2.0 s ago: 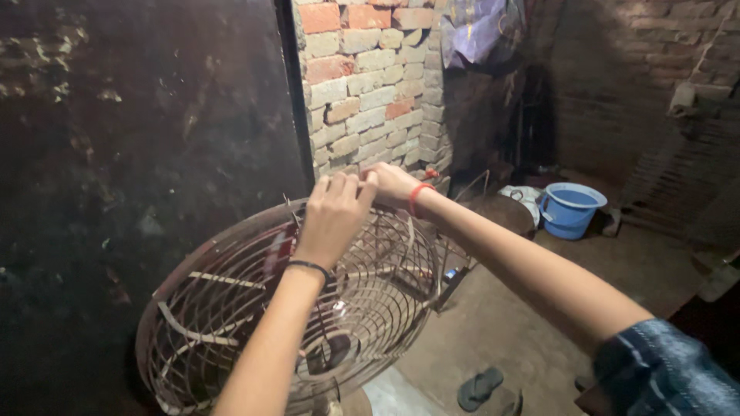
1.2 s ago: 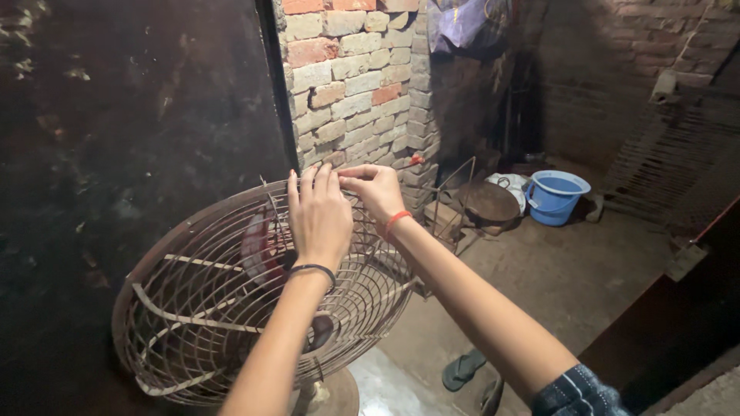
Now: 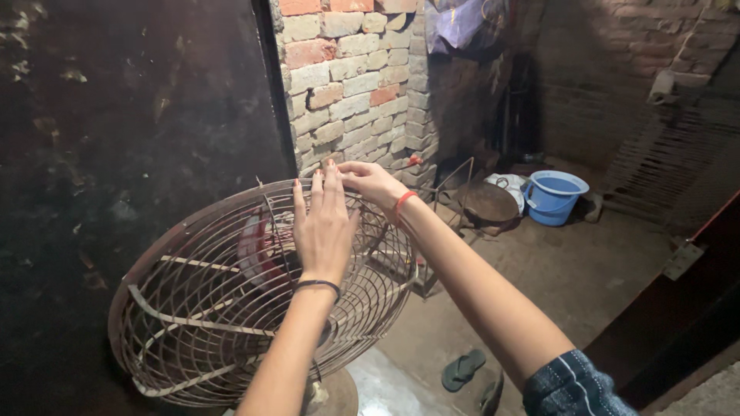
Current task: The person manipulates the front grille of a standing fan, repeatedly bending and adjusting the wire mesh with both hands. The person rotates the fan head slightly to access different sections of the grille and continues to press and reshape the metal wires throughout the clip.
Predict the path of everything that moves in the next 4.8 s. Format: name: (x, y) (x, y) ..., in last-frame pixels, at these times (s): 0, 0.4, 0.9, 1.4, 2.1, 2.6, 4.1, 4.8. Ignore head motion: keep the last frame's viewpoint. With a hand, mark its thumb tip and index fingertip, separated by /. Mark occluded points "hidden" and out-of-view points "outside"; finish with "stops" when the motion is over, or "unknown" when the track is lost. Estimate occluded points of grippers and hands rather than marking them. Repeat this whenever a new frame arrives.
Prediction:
left hand: (358, 212)/(333, 167) (357, 213)/(331, 168) (361, 215)/(333, 174) (347, 195)/(333, 174) (335, 194)/(325, 168) (334, 194)/(332, 172) (335, 193)/(325, 164) (348, 209)/(333, 165)
right hand: (340, 177)/(333, 174) (343, 176)/(334, 174) (343, 175)/(334, 171) (354, 179)/(341, 173) (354, 193)/(344, 169) (350, 196)/(344, 177) (353, 190)/(344, 163) (350, 182)/(338, 170)

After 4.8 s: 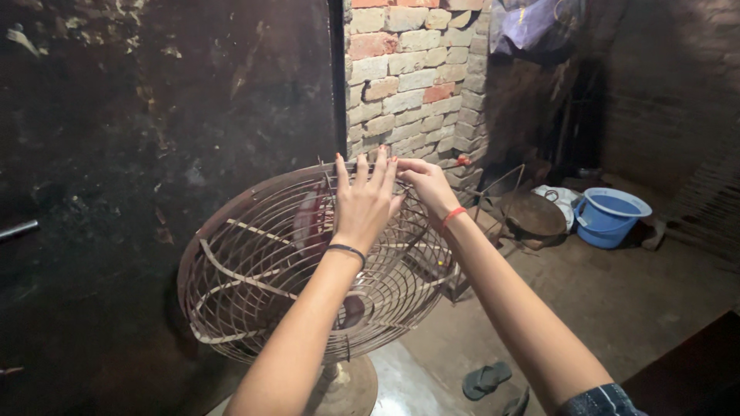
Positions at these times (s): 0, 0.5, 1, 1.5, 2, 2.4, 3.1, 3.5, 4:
rusty pedestal fan with wire grille: (318, 263) (322, 265) (324, 264) (332, 268) (338, 261) stops
left hand: (399, 200)/(391, 156) (406, 203)/(398, 158) (407, 193)/(393, 157) (327, 198)/(317, 163) (219, 227)/(211, 214) (221, 222)/(216, 215) (221, 225)/(214, 215) (215, 226)/(211, 217) (214, 224)/(211, 213)
right hand: (402, 174)/(392, 162) (405, 172)/(396, 164) (403, 176)/(399, 163) (472, 219)/(474, 208) (451, 287)/(443, 289) (452, 287)/(433, 286) (452, 292)/(437, 290) (456, 286)/(446, 284) (453, 287)/(445, 282)

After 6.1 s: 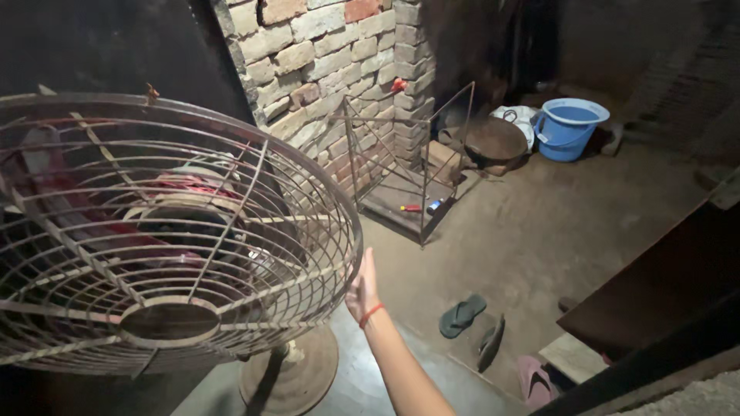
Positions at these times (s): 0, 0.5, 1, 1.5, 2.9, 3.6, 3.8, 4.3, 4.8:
rusty pedestal fan with wire grille: (162, 235) (158, 233) (143, 236) (144, 251) (148, 268) (55, 287) (53, 288) (63, 288) (64, 290)
right hand: (369, 251)/(347, 247) (357, 280)/(355, 268) (359, 280)/(354, 269) (359, 287)/(360, 276) (332, 295)/(333, 291) (118, 110)/(106, 80) (124, 112)/(109, 84) (139, 104)/(122, 92) (146, 100)/(133, 93)

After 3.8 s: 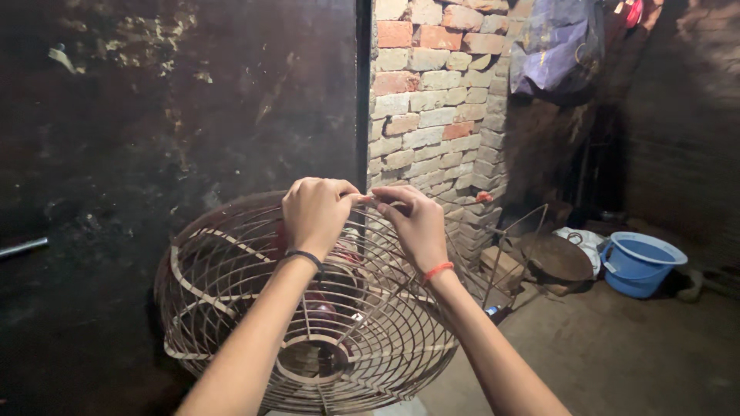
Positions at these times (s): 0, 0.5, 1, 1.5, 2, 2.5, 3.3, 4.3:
left hand: (359, 196)/(355, 195) (366, 198)/(359, 196) (371, 210)/(368, 198) (371, 203)/(357, 201) (369, 206)/(360, 203) (366, 211)/(363, 207) stops
right hand: (378, 206)/(375, 190) (383, 202)/(372, 193) (381, 199)/(372, 193) (385, 197)/(371, 188) (382, 204)/(373, 201) (382, 208)/(373, 200) (387, 208)/(393, 213) (382, 205)/(374, 199)

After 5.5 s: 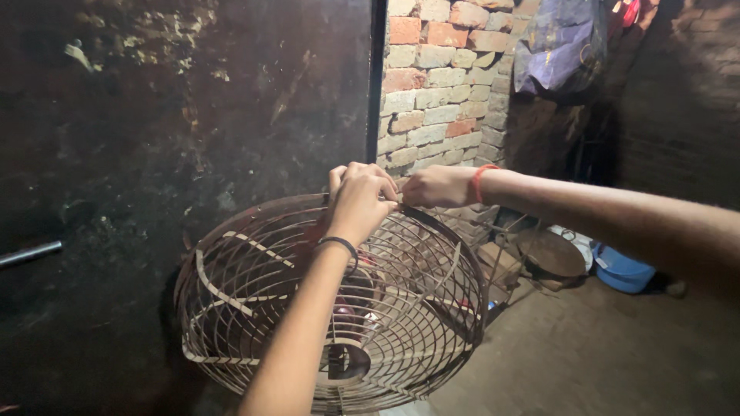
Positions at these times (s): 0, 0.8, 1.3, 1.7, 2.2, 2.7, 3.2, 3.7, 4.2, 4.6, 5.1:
left hand: (396, 207)/(394, 205) (399, 208)/(394, 205) (399, 208)/(395, 206) (398, 207)/(395, 205) (396, 206)/(395, 205) (395, 206)/(393, 204) (389, 205)/(383, 193) (191, 256)/(188, 246) (188, 249)/(193, 239) (247, 218)/(244, 207) (250, 216)/(247, 206)
right hand: (416, 208)/(414, 205) (416, 205)/(401, 201) (414, 207)/(404, 203) (415, 203)/(406, 198) (422, 208)/(404, 200) (408, 205)/(402, 200) (427, 218)/(428, 209) (418, 217)/(417, 203) (315, 206)/(314, 183) (266, 216)/(260, 205) (272, 211)/(263, 205)

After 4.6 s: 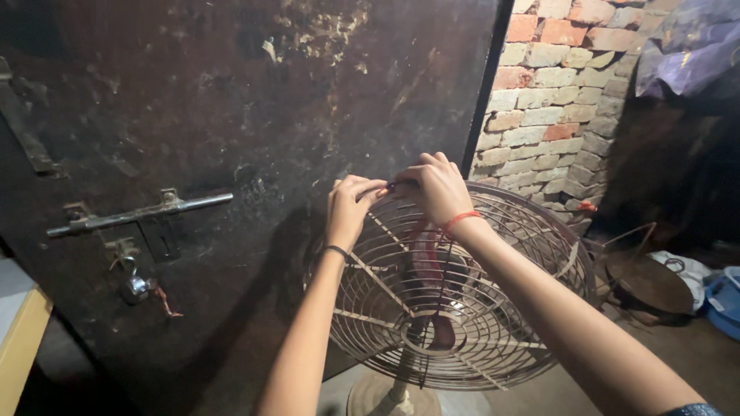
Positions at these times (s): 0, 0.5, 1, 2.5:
rusty pedestal fan with wire grille: (451, 283) (458, 283) (450, 283) (454, 268)
left hand: (384, 192)/(382, 182) (383, 191)/(382, 182) (301, 243)/(306, 236) (646, 363)/(667, 340)
right hand: (401, 193)/(396, 182) (405, 189)/(398, 183) (409, 204)/(396, 176) (563, 381)/(563, 362)

